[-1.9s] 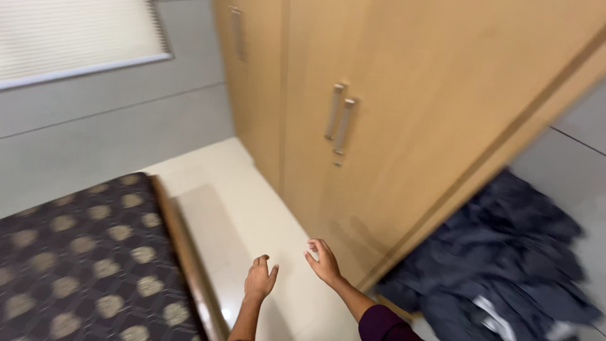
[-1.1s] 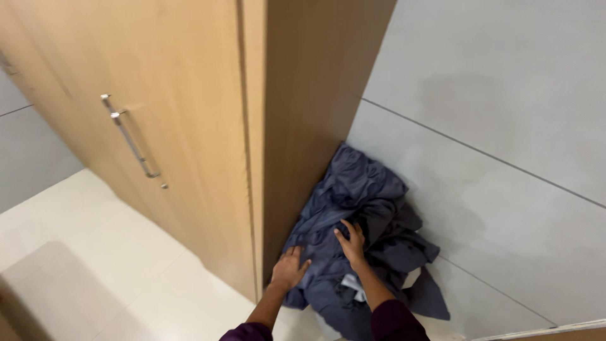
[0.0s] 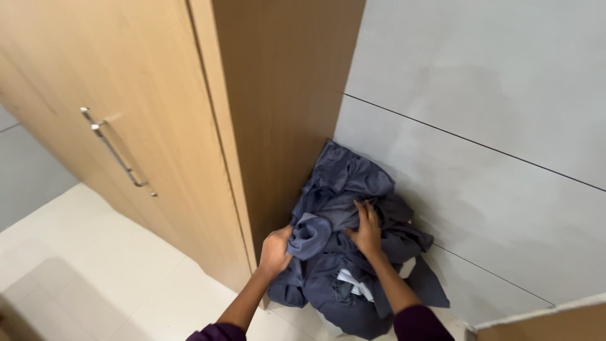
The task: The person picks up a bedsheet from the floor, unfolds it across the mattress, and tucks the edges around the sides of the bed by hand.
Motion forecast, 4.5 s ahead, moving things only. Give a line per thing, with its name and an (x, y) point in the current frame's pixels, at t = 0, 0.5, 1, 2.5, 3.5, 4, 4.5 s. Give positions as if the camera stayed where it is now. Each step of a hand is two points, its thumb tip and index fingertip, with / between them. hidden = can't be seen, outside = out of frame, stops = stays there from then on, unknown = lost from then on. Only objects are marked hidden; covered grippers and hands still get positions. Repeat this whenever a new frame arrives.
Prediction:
dark blue bedsheet: (343, 216) (328, 225) (339, 241) (243, 320) outside hidden hidden
left hand: (297, 241)/(292, 235) (280, 258)/(285, 224) (280, 253)/(284, 238) outside/(81, 314) outside unknown
right hand: (346, 229)/(357, 203) (298, 241)/(298, 233) (352, 244)/(360, 220) (305, 263)/(303, 248) (74, 307)/(70, 302) unknown

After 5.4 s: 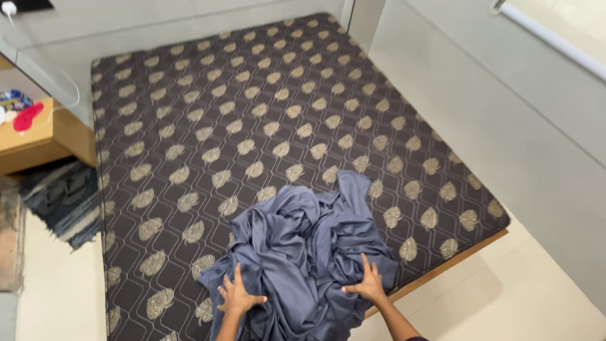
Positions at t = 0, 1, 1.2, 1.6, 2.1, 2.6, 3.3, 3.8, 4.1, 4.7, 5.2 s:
dark blue bedsheet: (301, 260) outside outside outside hidden hidden hidden hidden hidden hidden hidden
left hand: (265, 300)/(236, 264) (339, 324)/(321, 316) (353, 334)/(333, 315) outside outside outside outside unknown
right hand: (340, 290)/(364, 248) outside/(327, 329) outside outside outside unknown

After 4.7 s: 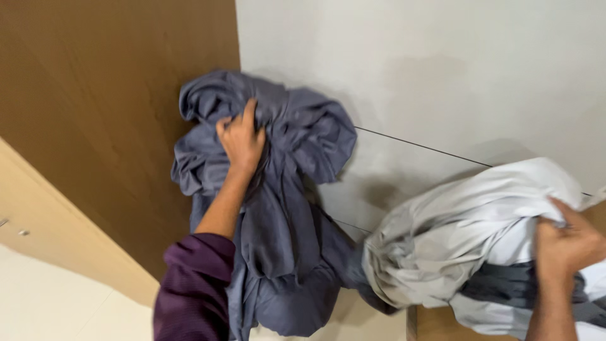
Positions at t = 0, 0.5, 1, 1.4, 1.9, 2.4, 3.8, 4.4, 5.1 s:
dark blue bedsheet: (260, 166) (306, 207) (477, 91) (477, 91) hidden hidden hidden hidden hidden
white and grey fitted sheet: (483, 246) (494, 280) (488, 201) (382, 148) (224, 154) (78, 172) (153, 217) (173, 212) (169, 212)
left hand: (261, 127)/(253, 100) (329, 208)/(326, 172) (395, 209)/(413, 150) (337, 159)/(336, 134) (189, 180)/(176, 163) (9, 227)/outside (185, 225)/(180, 230) (218, 245)/(215, 249) (189, 214)/(188, 215)
right hand: (554, 228)/(559, 207) (544, 244)/(549, 232) (551, 177)/(569, 149) (426, 80)/(430, 56) (232, 86)/(226, 69) (37, 77)/(22, 67) (190, 165)/(174, 168) (190, 146)/(179, 147) (165, 138)/(156, 134)

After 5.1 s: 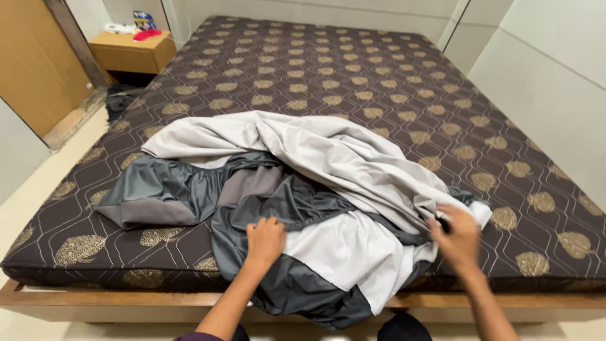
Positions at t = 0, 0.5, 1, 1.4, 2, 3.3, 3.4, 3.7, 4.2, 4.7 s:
white and grey fitted sheet: (294, 199) (293, 203) (285, 209) (277, 204) (292, 190) (312, 180) (311, 176) (308, 182) (329, 191) (335, 173)
left hand: (285, 230)/(283, 227) (258, 256)/(256, 251) (231, 294)/(227, 284) (229, 227)/(218, 227) (225, 224)/(218, 214) (218, 229)/(216, 216) (216, 230)/(213, 216) (218, 225)/(213, 208) (217, 216)/(207, 206) (242, 135)/(232, 130)
right hand: (432, 222)/(440, 208) (373, 219)/(372, 207) (359, 290)/(361, 276) (361, 202)/(355, 202) (288, 174)/(288, 155) (270, 126)/(269, 124) (291, 74)/(303, 59) (273, 147)/(283, 131) (336, 201)/(341, 194) (344, 209)/(346, 201)

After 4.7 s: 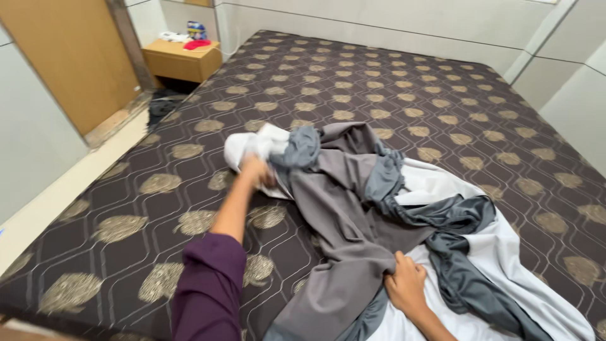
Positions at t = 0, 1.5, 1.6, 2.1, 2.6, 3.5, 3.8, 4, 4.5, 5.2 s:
white and grey fitted sheet: (379, 227) (362, 259) (361, 265) (352, 268) (355, 269) (336, 271) (333, 257) (319, 250) (319, 244) (322, 220)
left hand: (278, 170)/(267, 163) (418, 305)/(415, 270) (360, 303)/(361, 272) (262, 339)/(256, 308) (241, 298)/(207, 270) (132, 262)/(116, 246) (238, 241)/(239, 240) (115, 237)/(109, 243) (262, 210)/(246, 182) (223, 83)/(194, 43)
right hand: (387, 273)/(390, 263) outside/(299, 339) outside outside outside (474, 293)/(481, 259) (363, 252)/(367, 234) (485, 239)/(492, 235) (380, 218)/(384, 181) (392, 222)/(394, 204)

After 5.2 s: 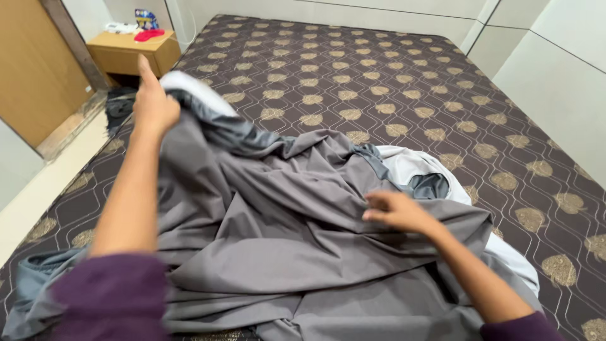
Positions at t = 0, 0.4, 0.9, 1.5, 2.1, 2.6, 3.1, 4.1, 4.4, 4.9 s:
white and grey fitted sheet: (298, 223) (317, 231) (331, 212) (310, 228) (303, 243) (295, 250) (299, 263) (292, 247) (300, 213) (301, 170)
left hand: (171, 88)/(126, 46) (270, 209)/(284, 169) (277, 111)/(275, 95) (247, 324)/(253, 286) (235, 309)/(238, 302) (268, 336)/(271, 327) (68, 316)/(69, 309) (152, 294)/(155, 242) (198, 248)/(207, 216) (224, 179)/(223, 170)
right hand: (369, 218)/(369, 198) (403, 222)/(407, 198) (453, 136)/(457, 128) outside/(457, 295) (454, 303)/(462, 293) outside (587, 328)/(580, 324) (402, 307)/(403, 299) (398, 240)/(400, 234) (389, 174)/(390, 164)

